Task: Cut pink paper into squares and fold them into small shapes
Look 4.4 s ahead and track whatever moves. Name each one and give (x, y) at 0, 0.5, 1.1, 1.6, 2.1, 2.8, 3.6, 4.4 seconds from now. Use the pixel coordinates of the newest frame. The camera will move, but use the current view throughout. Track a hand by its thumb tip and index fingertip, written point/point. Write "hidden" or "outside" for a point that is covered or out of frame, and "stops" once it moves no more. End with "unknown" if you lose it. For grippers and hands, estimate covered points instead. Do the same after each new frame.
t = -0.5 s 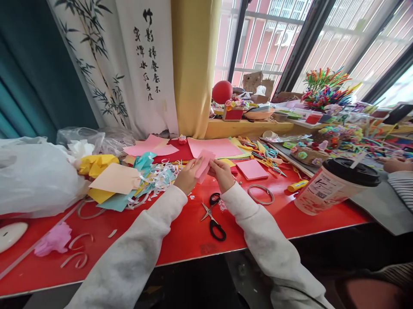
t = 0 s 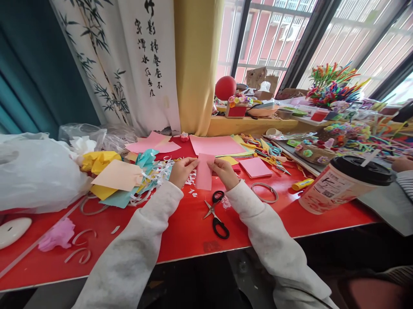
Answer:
small pink paper square: (205, 172) (202, 176) (207, 172) (210, 170) (211, 169) (205, 185) (205, 187) (200, 185)
left hand: (200, 159)/(200, 158) (198, 161)/(199, 161) (206, 170)/(204, 171) (211, 176)/(203, 180) (213, 181)/(206, 178) (205, 169)/(203, 171) (207, 171)/(202, 174) (203, 170)/(200, 175)
right hand: (208, 162)/(206, 164) (204, 166)/(206, 166) (212, 159)/(213, 162) (216, 157)/(217, 160) (217, 157)/(218, 160) (203, 165)/(203, 162) (200, 164)/(206, 171) (200, 161)/(203, 169)

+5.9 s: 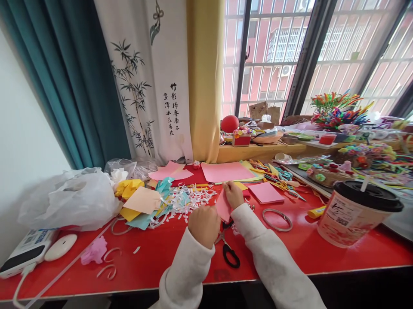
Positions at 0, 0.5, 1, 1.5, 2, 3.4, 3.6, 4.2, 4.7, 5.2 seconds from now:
small pink paper square: (223, 205) (218, 208) (221, 208) (216, 211) (220, 207) (208, 202) (210, 203) (210, 209) (211, 210) (213, 216)
left hand: (217, 215)/(217, 221) (217, 189)/(215, 192) (218, 202)/(218, 206) (214, 192)/(212, 196) (217, 222)/(215, 229) (202, 193)/(203, 184) (206, 194)/(207, 188) (206, 196)/(211, 190) (209, 198)/(212, 196) (212, 205)/(213, 205)
right hand: (222, 182)/(225, 189) (217, 185)/(219, 192) (222, 181)/(225, 190) (213, 185)/(216, 193) (222, 181)/(226, 191) (214, 191)/(215, 192) (214, 193)/(213, 192) (215, 193)/(214, 193) (216, 191)/(215, 196) (211, 197)/(213, 199)

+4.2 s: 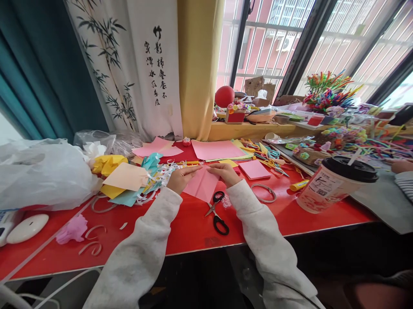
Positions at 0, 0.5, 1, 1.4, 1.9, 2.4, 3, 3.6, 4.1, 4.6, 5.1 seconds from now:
small pink paper square: (201, 185) (202, 186) (204, 192) (204, 193) (204, 194) (204, 194) (204, 195) (205, 195) (207, 191) (209, 189) (200, 183)
left hand: (198, 172)/(203, 166) (201, 174)/(204, 172) (204, 181)/(204, 181) (206, 181)/(202, 184) (207, 182)/(203, 185) (206, 182)/(202, 184) (205, 183)/(202, 188) (207, 182)/(202, 185) (205, 183)/(192, 189) (203, 190)/(203, 187) (198, 176)/(198, 177)
right hand: (207, 169)/(206, 170) (208, 167)/(206, 172) (203, 173)/(204, 176) (202, 174)/(204, 176) (202, 175)/(203, 177) (202, 175)/(202, 177) (201, 175)/(200, 176) (202, 173)/(203, 178) (203, 172)/(204, 174) (205, 170)/(206, 174) (205, 173)/(203, 167)

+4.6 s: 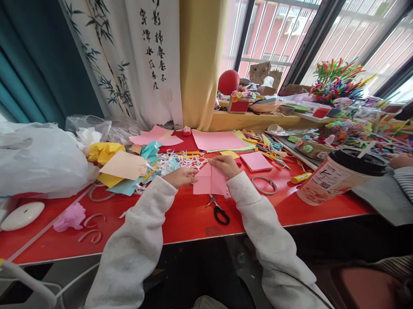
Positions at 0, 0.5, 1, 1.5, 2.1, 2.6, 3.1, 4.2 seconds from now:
small pink paper square: (210, 179) (201, 173) (198, 176) (199, 180) (200, 180) (200, 184) (202, 186) (197, 189)
left hand: (205, 180)/(204, 178) (200, 166)/(199, 167) (197, 162)/(197, 163) (201, 165)/(199, 167) (200, 166)/(198, 170) (199, 165)/(198, 168) (198, 164)/(196, 165) (198, 168)/(196, 171)
right hand: (207, 160)/(207, 164) (206, 163)/(205, 157) (203, 165)/(197, 160) (202, 167)/(203, 171) (200, 167)/(208, 172) (197, 172)/(208, 175) (197, 174)/(208, 175) (194, 174)/(206, 177)

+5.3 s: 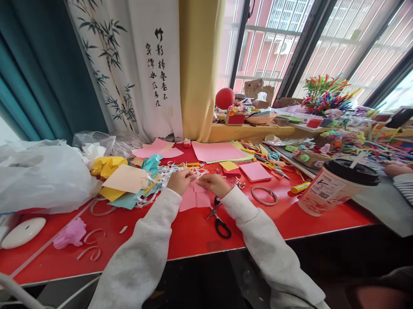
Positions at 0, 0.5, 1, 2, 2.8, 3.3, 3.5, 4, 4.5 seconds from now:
small pink paper square: (195, 197) (195, 186) (197, 187) (193, 182) (194, 187) (197, 190) (199, 195) (202, 192) (208, 188)
left hand: (196, 175)/(195, 178) (191, 169)/(190, 172) (199, 175)/(196, 171) (197, 174)/(196, 169) (196, 174)/(195, 170) (199, 181)/(198, 174) (202, 188)/(200, 184) (206, 185)/(201, 186) (209, 185)/(205, 189)
right hand: (196, 183)/(203, 188) (203, 175)/(209, 182) (201, 175)/(203, 179) (202, 179)/(202, 172) (205, 176)/(199, 174) (203, 174)/(202, 176) (202, 178)/(203, 179) (205, 172)/(207, 175) (207, 171)/(211, 172)

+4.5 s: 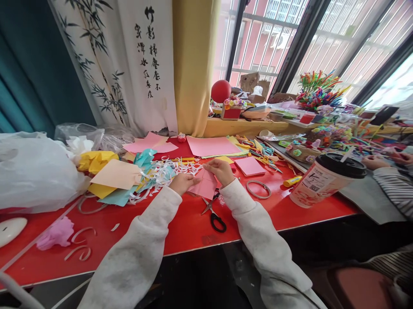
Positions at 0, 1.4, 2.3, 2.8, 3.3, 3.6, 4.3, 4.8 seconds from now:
small pink paper square: (204, 184) (198, 189) (198, 160) (198, 159) (200, 161) (202, 162) (208, 163) (209, 163)
left hand: (205, 180)/(200, 185) (203, 180)/(195, 181) (194, 167)/(190, 164) (191, 165)/(192, 164) (191, 164)/(186, 160) (191, 166)/(189, 164) (196, 172)/(198, 168) (197, 168)/(196, 168)
right hand: (203, 166)/(207, 168) (197, 173)/(198, 175) (198, 166)/(196, 165) (201, 164)/(199, 164) (197, 167)/(197, 170) (196, 168)/(197, 169) (198, 168)/(199, 170) (201, 164)/(202, 169)

